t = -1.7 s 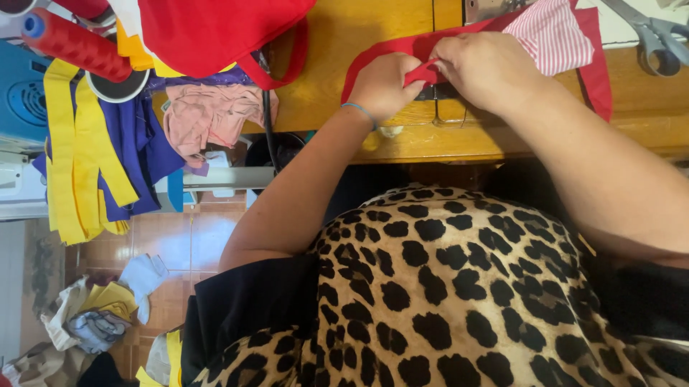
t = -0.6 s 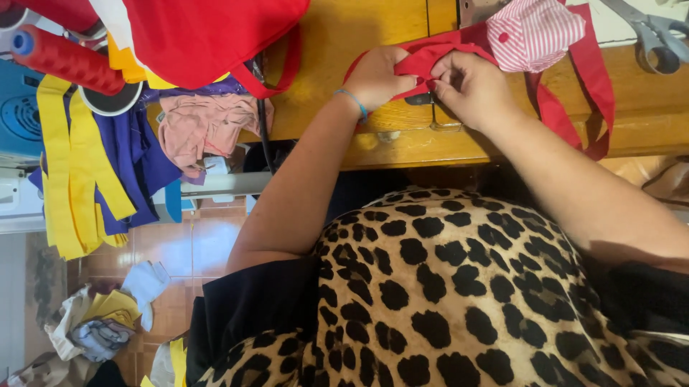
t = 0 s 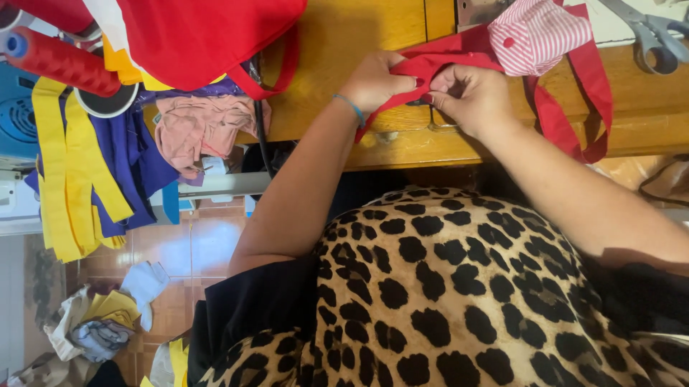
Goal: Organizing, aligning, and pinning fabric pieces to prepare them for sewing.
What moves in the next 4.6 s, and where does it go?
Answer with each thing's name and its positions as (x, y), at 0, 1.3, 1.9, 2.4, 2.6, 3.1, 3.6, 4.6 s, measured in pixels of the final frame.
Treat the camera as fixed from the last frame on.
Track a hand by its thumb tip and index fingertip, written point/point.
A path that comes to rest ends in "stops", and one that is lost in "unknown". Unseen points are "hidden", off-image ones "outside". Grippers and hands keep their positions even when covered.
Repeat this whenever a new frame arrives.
red fabric bag with striped panel: (474, 48) (475, 49) (467, 35) (478, 48) (483, 54) stops
left hand: (414, 86)/(417, 83) (415, 86)/(417, 82) (414, 84)/(414, 78) (414, 89)/(414, 83) (420, 96)/(420, 83) (419, 99)/(422, 87) (419, 100)/(420, 86) (417, 90)/(421, 94)
right hand: (430, 99)/(432, 89) (431, 96)/(431, 86) (469, 49)/(455, 45) (467, 82)/(458, 85) (471, 106)/(463, 95) (432, 109)/(432, 96) (440, 114)/(435, 102) (434, 105)/(432, 98)

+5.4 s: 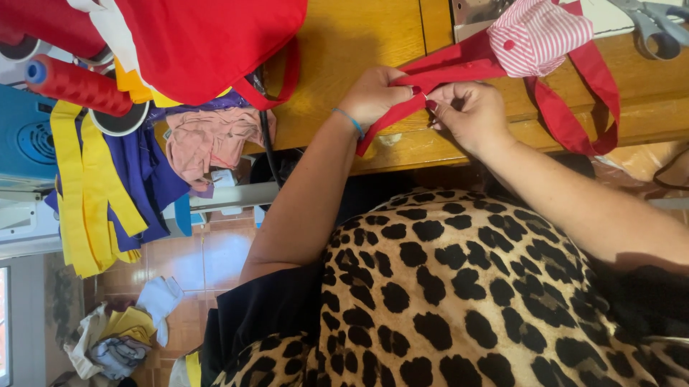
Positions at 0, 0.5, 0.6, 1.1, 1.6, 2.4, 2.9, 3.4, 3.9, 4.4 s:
red fabric bag with striped panel: (476, 58) (475, 57) (476, 58) (476, 59) (476, 59) (477, 59) (477, 58) (476, 58) (480, 83) (490, 86)
left hand: (416, 93)/(420, 95) (415, 93)/(419, 98) (414, 92)/(419, 98) (412, 94)/(419, 99) (412, 94)/(421, 98) (414, 92)/(421, 96) (411, 94)/(421, 96) (409, 93)/(417, 97) (429, 150)/(434, 117) (428, 68)/(417, 62)
right hand: (429, 104)/(427, 102) (430, 103)/(426, 100) (430, 103)/(426, 100) (431, 106)/(427, 102) (431, 105)/(428, 99) (428, 102)/(425, 101) (428, 100)/(425, 97) (424, 101)/(424, 98) (475, 133)/(472, 101) (483, 133)/(475, 125)

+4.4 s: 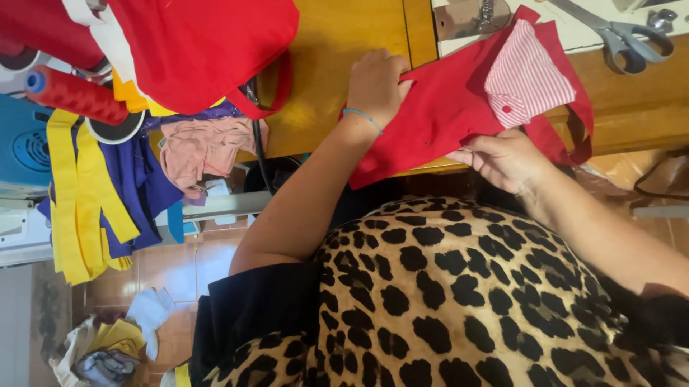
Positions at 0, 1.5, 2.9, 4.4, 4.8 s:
red fabric bag with striped panel: (468, 99) (466, 133) (389, 97) (387, 75) (390, 76)
left hand: (411, 82)/(401, 77) (357, 109)/(357, 65) (363, 151)/(345, 103) (344, 120)/(333, 86) (365, 128)/(355, 85)
right hand: (462, 142)/(454, 135) (545, 53)/(591, 94) (448, 104)/(455, 69) (453, 81)/(444, 68) (434, 102)/(426, 72)

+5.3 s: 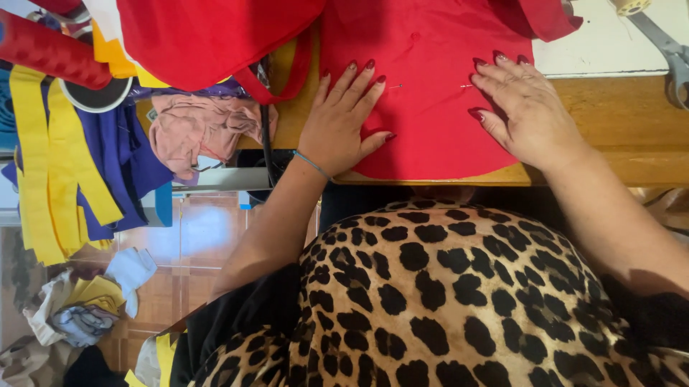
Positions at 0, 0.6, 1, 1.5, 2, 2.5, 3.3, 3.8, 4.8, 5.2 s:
red fabric bag with striped panel: (431, 77) (430, 88) (444, 99) (449, 105) (451, 112) (451, 113) (448, 112) (447, 115) (481, 71) (474, 97)
silver sewing pin: (393, 87) (396, 104) (413, 129) (418, 143) (420, 144) (418, 146) (417, 152) (418, 132) hidden hidden
left hand: (391, 133)/(381, 84) (392, 156)/(383, 100) (408, 181)/(400, 126) (402, 178)/(404, 141) (393, 144)/(396, 141) (388, 142)/(395, 143) (412, 151)/(408, 140) (398, 128)/(391, 137) (392, 52)/(372, 65) unknown
right hand: (475, 116)/(474, 75) (481, 138)/(476, 98) (497, 169)/(492, 125) (507, 153)/(506, 144) (507, 142)/(508, 145) (504, 143)/(507, 147) (481, 150)/(490, 145) (490, 137)/(494, 139) (572, 21)/(575, 24) unknown

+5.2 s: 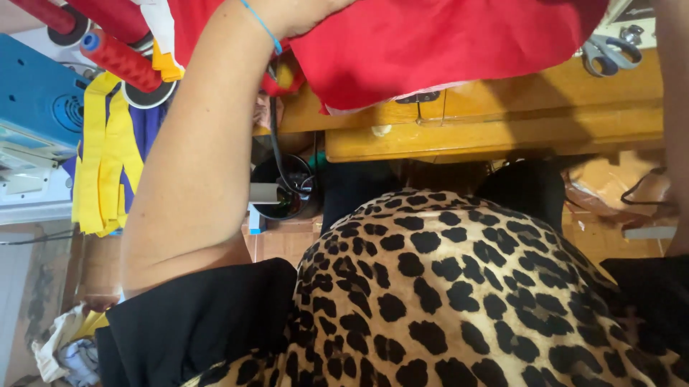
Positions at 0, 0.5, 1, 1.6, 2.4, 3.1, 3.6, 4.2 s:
red fabric bag with striped panel: (436, 74) (436, 98) (435, 118) (427, 114) (428, 116) (429, 119) (424, 120) (421, 118)

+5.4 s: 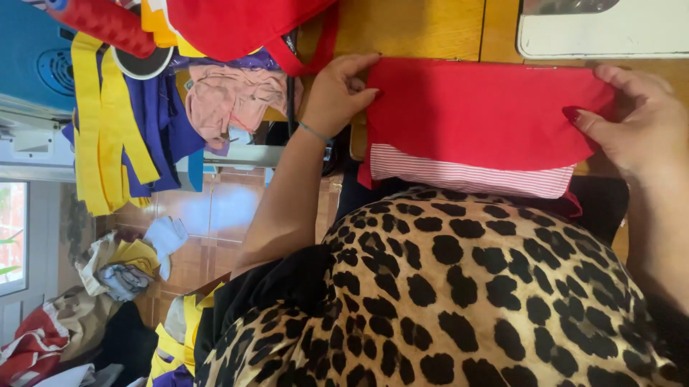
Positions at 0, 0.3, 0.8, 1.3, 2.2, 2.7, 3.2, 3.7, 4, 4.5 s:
left hand: (376, 90)/(379, 56) (377, 96)/(381, 59) (381, 98)/(380, 63) (463, 132)/(462, 69) (455, 125)/(456, 73) (383, 56)/(375, 51) (377, 48)/(369, 45) (381, 56)/(378, 51) (380, 62)/(377, 56) (447, 118)/(457, 74)
right hand: (573, 115)/(603, 72) (574, 119)/(598, 75) (585, 108)/(598, 71) (604, 97)/(602, 58) (609, 66)/(608, 64) (611, 62)/(615, 54) (605, 51)/(612, 59) (603, 55)/(603, 57) (602, 68)/(600, 62) (601, 84)/(598, 73)

